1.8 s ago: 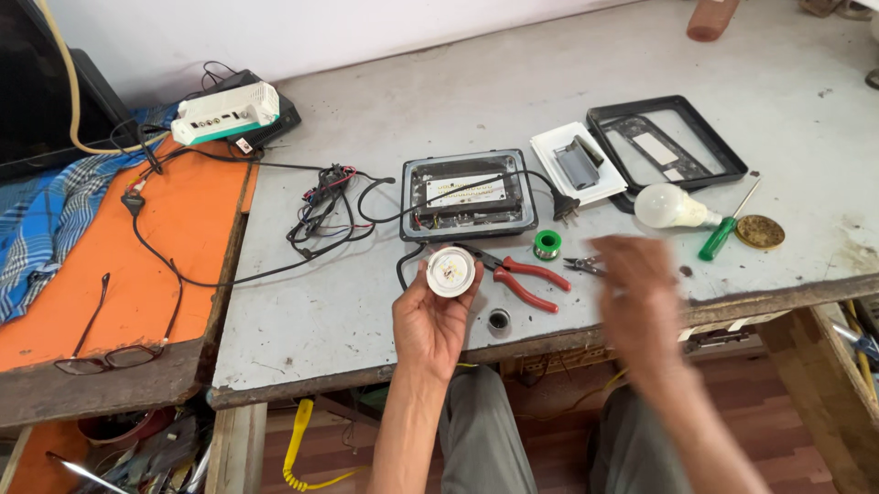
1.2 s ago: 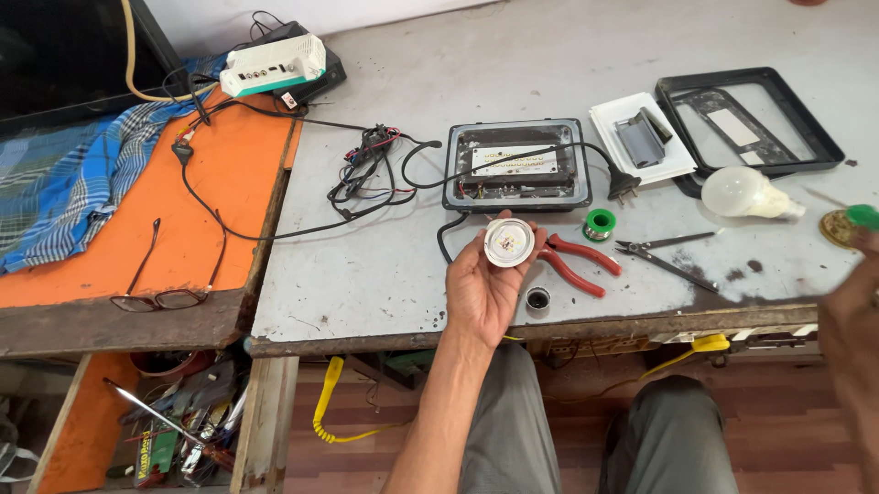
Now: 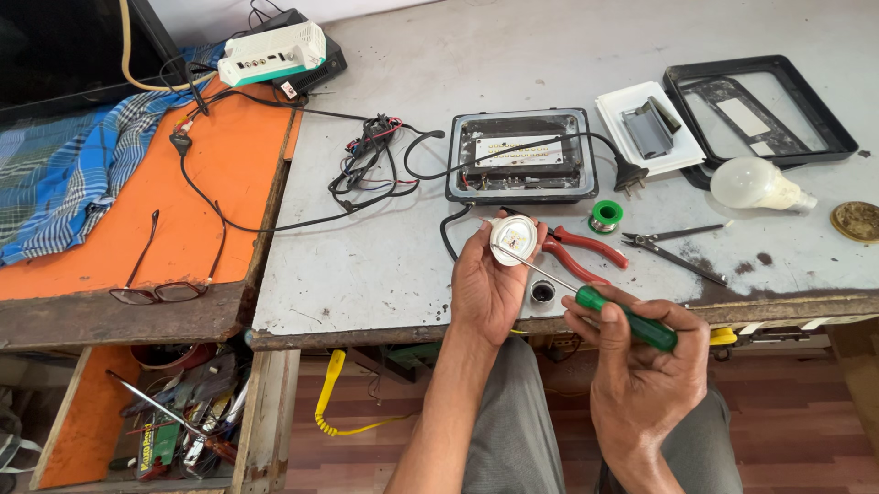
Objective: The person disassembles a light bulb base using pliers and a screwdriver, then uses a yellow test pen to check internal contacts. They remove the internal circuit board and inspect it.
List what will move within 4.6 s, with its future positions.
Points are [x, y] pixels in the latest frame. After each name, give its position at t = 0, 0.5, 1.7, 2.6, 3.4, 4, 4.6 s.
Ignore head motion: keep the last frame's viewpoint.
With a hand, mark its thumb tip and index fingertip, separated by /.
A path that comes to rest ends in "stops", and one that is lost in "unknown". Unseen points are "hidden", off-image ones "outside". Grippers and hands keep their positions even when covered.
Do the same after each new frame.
white LED bulb base: [512, 240] [511, 241] [490, 243] [307, 316] [499, 259] [507, 255] [512, 262]
green-handled screwdriver: [586, 298] [583, 296] [646, 275] [675, 243] stops
yellow pen-shaped soldering iron: [336, 360] [336, 360] [336, 360] [345, 356] outside outside [635, 353]
left hand: [482, 222]/[501, 220] [481, 226]/[498, 216] [450, 231]/[477, 225] [257, 331]/[293, 297] [512, 288]/[498, 233] [517, 284]/[515, 220] [525, 294]/[519, 233]
right hand: [613, 308]/[639, 305] [605, 303]/[630, 304] [653, 302]/[649, 287] [345, 406]/[328, 379] outside outside [662, 373]/[638, 358]

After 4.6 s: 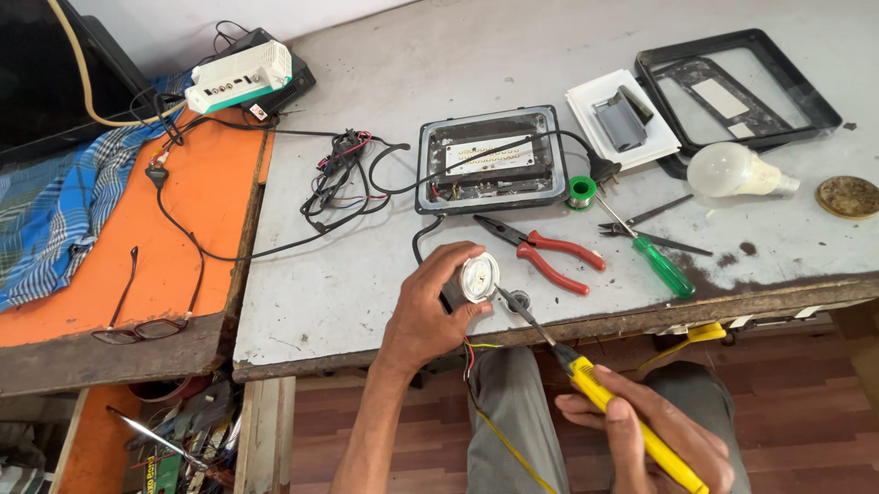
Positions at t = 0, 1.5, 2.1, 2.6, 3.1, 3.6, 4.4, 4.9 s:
white LED bulb base: [475, 279] [467, 275] [468, 274] [467, 272] [464, 271] stops
yellow pen-shaped soldering iron: [585, 376] [552, 374] [537, 380] [540, 375] [543, 373] [539, 376] [540, 376] [548, 371]
left hand: [491, 309]/[480, 249] [496, 311]/[470, 246] [491, 305]/[466, 247] [491, 304]/[467, 244] [488, 301]/[463, 243] [485, 299]/[457, 243] stops
right hand: [625, 388]/[603, 372] [580, 391]/[569, 369] [548, 392]/[548, 372] [548, 391]/[551, 366] [555, 389]/[558, 361] [558, 396]/[554, 368] [560, 393]/[556, 365] [568, 387]/[564, 359]

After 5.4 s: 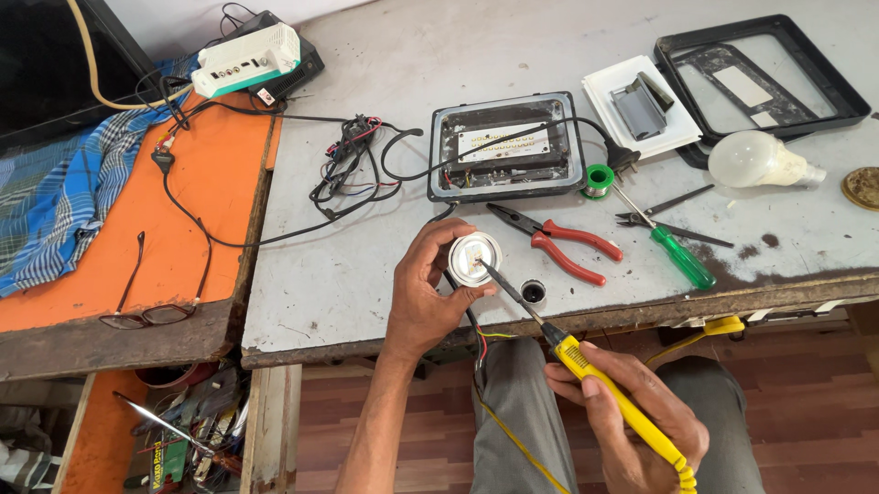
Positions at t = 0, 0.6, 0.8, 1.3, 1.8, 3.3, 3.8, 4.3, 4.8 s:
yellow pen-shaped soldering iron: [575, 357] [572, 359] [566, 360] [540, 375] [564, 361] [572, 360] [575, 360] [589, 350] [585, 354]
right hand: [592, 374]/[586, 346] [588, 375]/[584, 349] [580, 378]/[578, 350] [541, 404]/[546, 373] [581, 382]/[578, 352] [596, 382]/[587, 350] [597, 380]/[589, 350] [626, 367]/[603, 340] [617, 372]/[600, 345]

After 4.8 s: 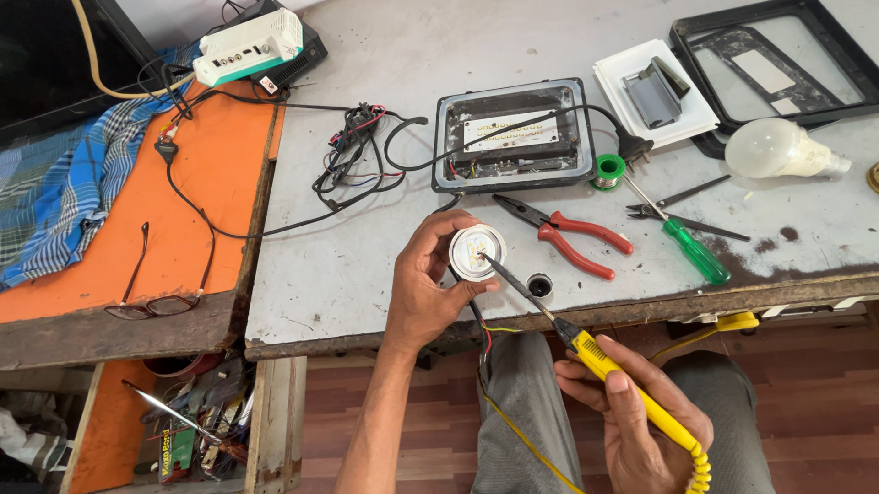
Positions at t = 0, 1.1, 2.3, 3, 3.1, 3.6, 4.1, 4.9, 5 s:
yellow pen-shaped soldering iron: [589, 350] [583, 354] [565, 370] [571, 368] [573, 366] [592, 353] [581, 360] [561, 367] [557, 368]
right hand: [623, 369]/[605, 341] [617, 378]/[601, 343] [584, 394]/[576, 370] [598, 390]/[590, 363] [602, 389]/[593, 360] [633, 369]/[610, 342] [605, 382]/[596, 352] [572, 392]/[573, 364] [562, 396]/[564, 365]

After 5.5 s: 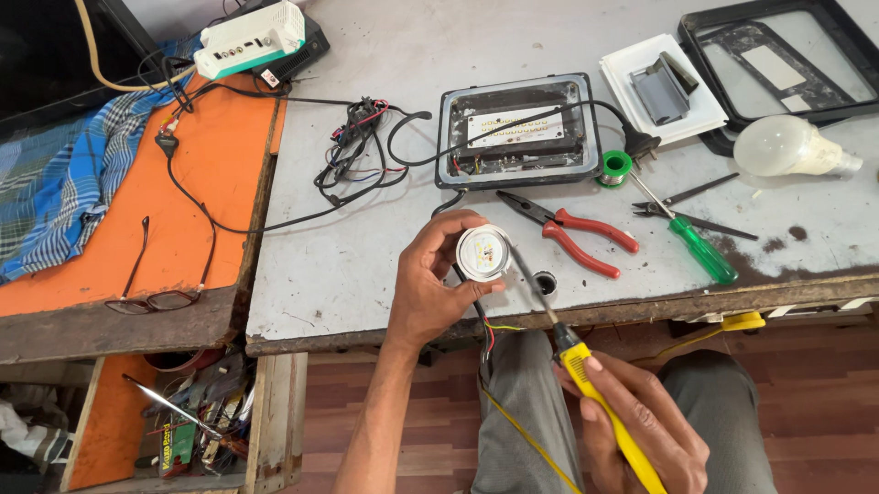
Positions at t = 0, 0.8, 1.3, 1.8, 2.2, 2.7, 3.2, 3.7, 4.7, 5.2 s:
yellow pen-shaped soldering iron: [578, 364] [573, 365] [577, 365] [576, 365] [573, 366] [577, 365] [570, 368] [569, 367] [555, 374] [551, 378]
left hand: [506, 286]/[482, 224] [501, 286]/[485, 222] [492, 284]/[477, 217] [490, 283]/[478, 203] [490, 282]/[477, 198] [490, 282]/[477, 199] [492, 286]/[480, 200] [494, 287]/[480, 201] [498, 288]/[482, 227] [500, 288]/[484, 229]
right hand: [590, 387]/[589, 356] [598, 385]/[591, 362] [604, 386]/[600, 363] [594, 387]/[591, 359] [583, 400]/[579, 370] [586, 404]/[572, 374] [580, 408]/[566, 378] [575, 413]/[554, 382] [560, 417]/[542, 388] [564, 429]/[540, 395]

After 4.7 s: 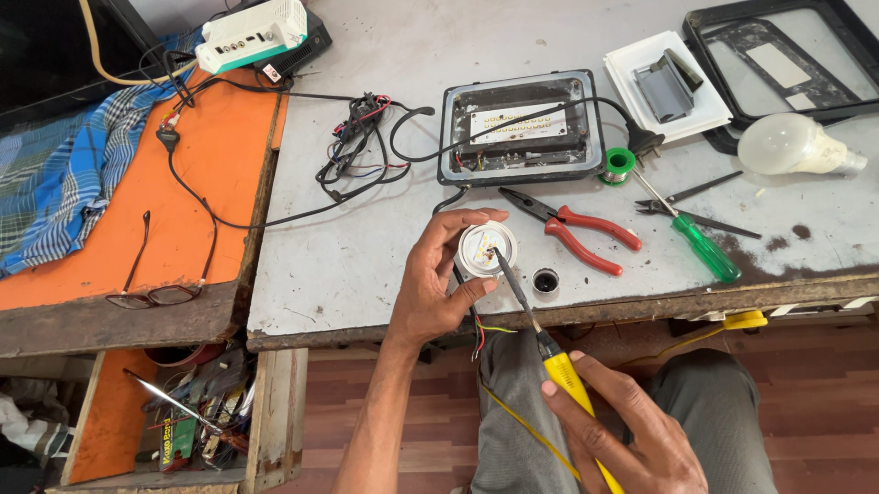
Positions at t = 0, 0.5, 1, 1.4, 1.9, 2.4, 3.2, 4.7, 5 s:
white LED bulb base: [486, 250] [487, 250] [485, 251] [486, 250] [332, 248] [388, 283] [549, 271] [489, 202] [469, 203]
green-handled screwdriver: [683, 225] [683, 225] [683, 225] [683, 225] [683, 225] [683, 225] [683, 225] [678, 215] [706, 214]
yellow pen-shaped soldering iron: [560, 372] [556, 375] [552, 376] [570, 382] [456, 449] [404, 416] [333, 373] stops
left hand: [501, 285]/[485, 224] [503, 285]/[487, 226] [501, 286]/[480, 220] [500, 286]/[469, 211] [365, 281]/[289, 209] [419, 319]/[362, 240] [546, 307]/[527, 229] [487, 197]/[499, 183] [425, 187]/[473, 180]
right hand: [562, 415]/[545, 386] [566, 427]/[542, 392] [559, 426]/[538, 393] [576, 416]/[566, 394] [488, 468]/[485, 445] [362, 393]/[349, 371] [580, 300]/[594, 247] [675, 234]/[694, 203] [703, 232]/[716, 214]

